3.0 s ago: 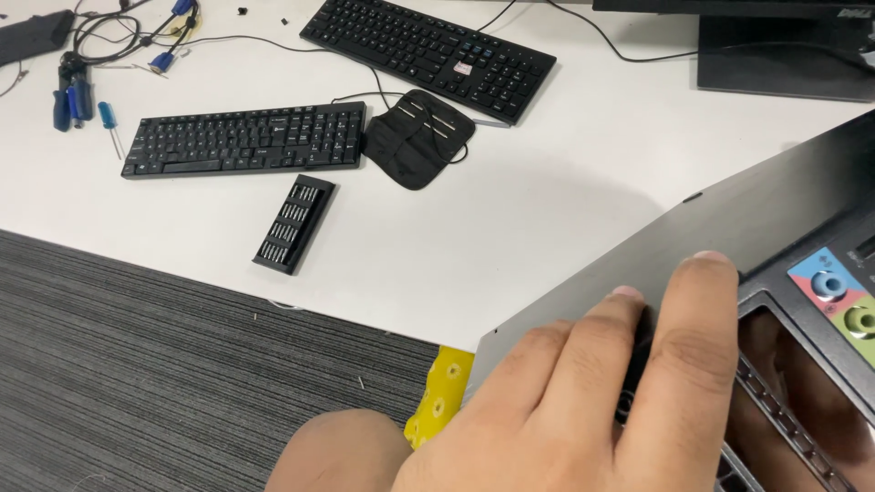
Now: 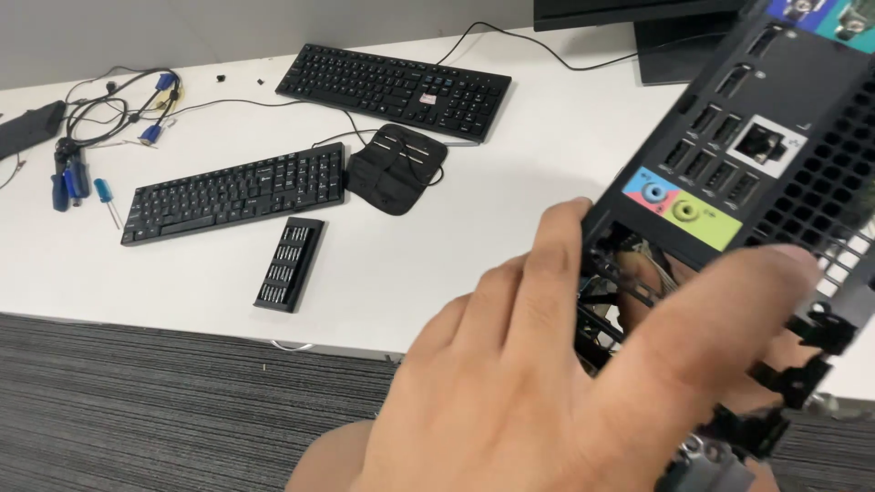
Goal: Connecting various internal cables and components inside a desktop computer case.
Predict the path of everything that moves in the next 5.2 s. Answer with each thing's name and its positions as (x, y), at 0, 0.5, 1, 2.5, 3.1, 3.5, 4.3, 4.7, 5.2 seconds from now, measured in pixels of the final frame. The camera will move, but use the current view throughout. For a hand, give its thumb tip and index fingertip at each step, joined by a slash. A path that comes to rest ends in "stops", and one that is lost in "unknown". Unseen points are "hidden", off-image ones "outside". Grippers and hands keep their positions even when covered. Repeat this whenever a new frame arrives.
open black desktop computer case: (759, 205) (615, 246) (521, 249) (411, 277) (401, 291) (366, 291) (367, 288) (365, 283) (350, 279)
black and blue cable connector: hidden (718, 341) (635, 293) hidden hidden hidden hidden hidden hidden
left hand: (773, 426)/(769, 258) (510, 321)/(460, 121) (370, 235)/(336, 152) (406, 365)/(386, 335) (395, 364)/(382, 330) (312, 329)/(380, 314) (314, 322)/(383, 310) (316, 319)/(384, 306) (295, 310)/(373, 301)
right hand: (584, 179)/(641, 136) (714, 338)/(741, 325) (617, 304)/(647, 278) (457, 303)/(450, 287) (511, 278)/(481, 287) (519, 288)/(495, 286) (549, 286)/(524, 285) (510, 288)/(488, 295) (571, 311)/(542, 300)

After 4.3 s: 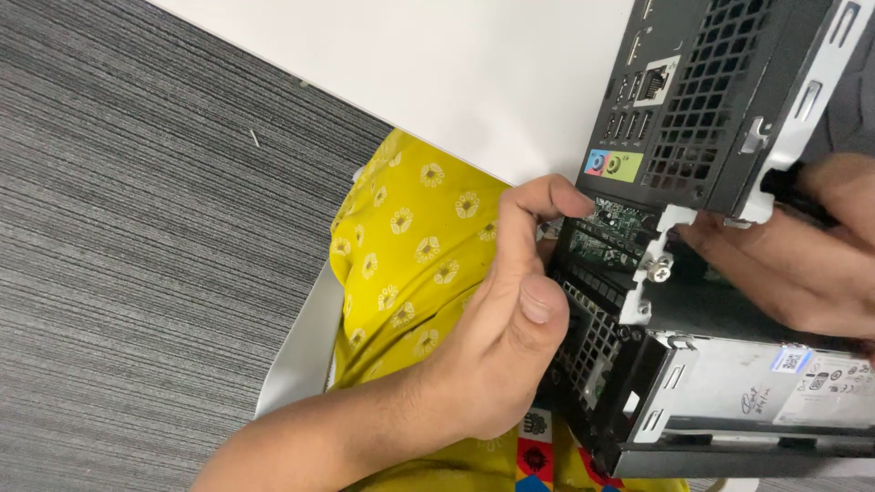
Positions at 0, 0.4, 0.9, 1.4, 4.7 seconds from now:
open black desktop computer case: (725, 253) (732, 239) (741, 232) (715, 227) (717, 213)
left hand: (537, 284)/(579, 213) (589, 315)/(597, 215) (556, 280)/(595, 203) (602, 255)/(632, 118) (602, 203)/(608, 108)
right hand: (754, 242)/(718, 216) (738, 238)/(697, 229) (713, 260)/(682, 221) (818, 243)/(802, 237) (791, 161)/(751, 103)

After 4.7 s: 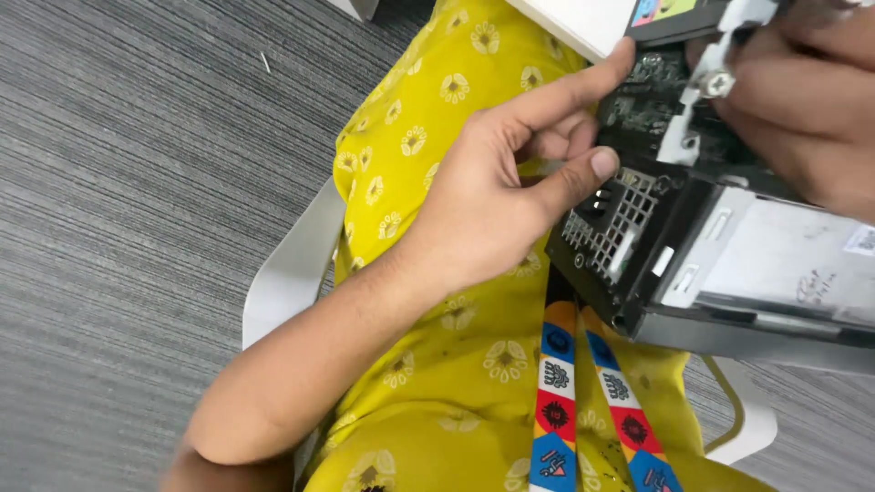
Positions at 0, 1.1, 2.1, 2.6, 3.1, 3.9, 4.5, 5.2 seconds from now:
open black desktop computer case: (738, 178) (815, 180) (846, 213) (825, 197) (720, 206) (727, 235) (729, 246) (703, 260)
black and blue cable connector: hidden (787, 239) (783, 283) (857, 287) (779, 204) hidden hidden hidden
left hand: (613, 169)/(623, 65) (783, 365)/(812, 247) (807, 390)/(805, 350) (833, 375)/(783, 354) (582, 136)/(602, 62) (626, 114)/(644, 76) (639, 124)/(643, 80) (591, 138)/(614, 94)
right hand: (821, 130)/(780, 67) (822, 255)/(795, 269) (767, 367)/(755, 311) unknown

